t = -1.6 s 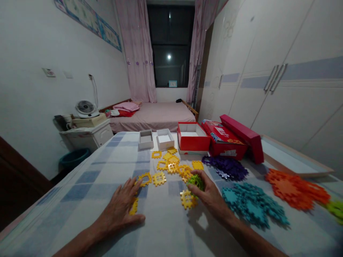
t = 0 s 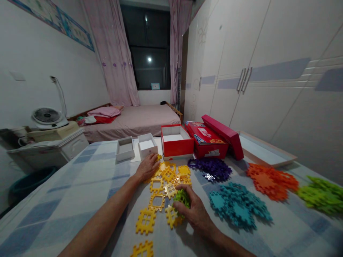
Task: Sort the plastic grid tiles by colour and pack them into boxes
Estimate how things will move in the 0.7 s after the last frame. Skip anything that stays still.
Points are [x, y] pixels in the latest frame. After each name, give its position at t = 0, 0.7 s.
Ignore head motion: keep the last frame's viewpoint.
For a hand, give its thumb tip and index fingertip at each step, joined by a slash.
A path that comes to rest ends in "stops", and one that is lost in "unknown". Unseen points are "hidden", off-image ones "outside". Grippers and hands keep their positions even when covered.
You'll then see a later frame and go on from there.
left hand: [159, 162]/[161, 158] outside/[152, 208]

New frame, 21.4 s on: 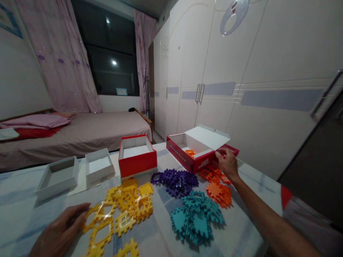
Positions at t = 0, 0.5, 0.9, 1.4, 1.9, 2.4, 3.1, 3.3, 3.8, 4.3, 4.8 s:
bunch of orange tiles: [212, 176] [210, 174] [205, 173] [206, 173] [207, 173] [210, 170] [221, 168] [215, 147] [187, 151] stops
right hand: [216, 152]/[218, 150] [211, 170]/[215, 166] [204, 174]/[208, 166] [204, 174]/[208, 168] [206, 173]/[209, 167] [208, 172]/[209, 166] [217, 162]/[220, 160] [211, 140]/[215, 138] [206, 151]/[207, 146] [212, 189]/[215, 174] [213, 185]/[214, 178]

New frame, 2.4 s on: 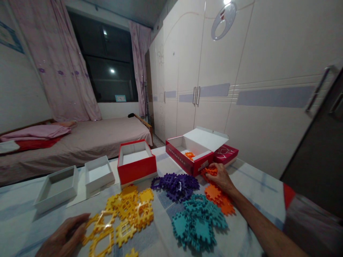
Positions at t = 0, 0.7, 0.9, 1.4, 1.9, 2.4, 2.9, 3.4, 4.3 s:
bunch of orange tiles: [211, 172] [220, 169] [213, 148] [186, 154] stops
bunch of orange tiles: hidden [214, 193] [214, 193] [214, 193] [214, 191] [216, 187] [223, 178] [192, 142] [181, 147]
right hand: [208, 173]/[209, 168] [216, 163]/[219, 161] [209, 142]/[212, 139] [205, 152]/[206, 148] [213, 191]/[216, 175] [213, 187]/[214, 180] [221, 179]/[221, 175] [199, 136]/[201, 132] [224, 205]/[218, 189]

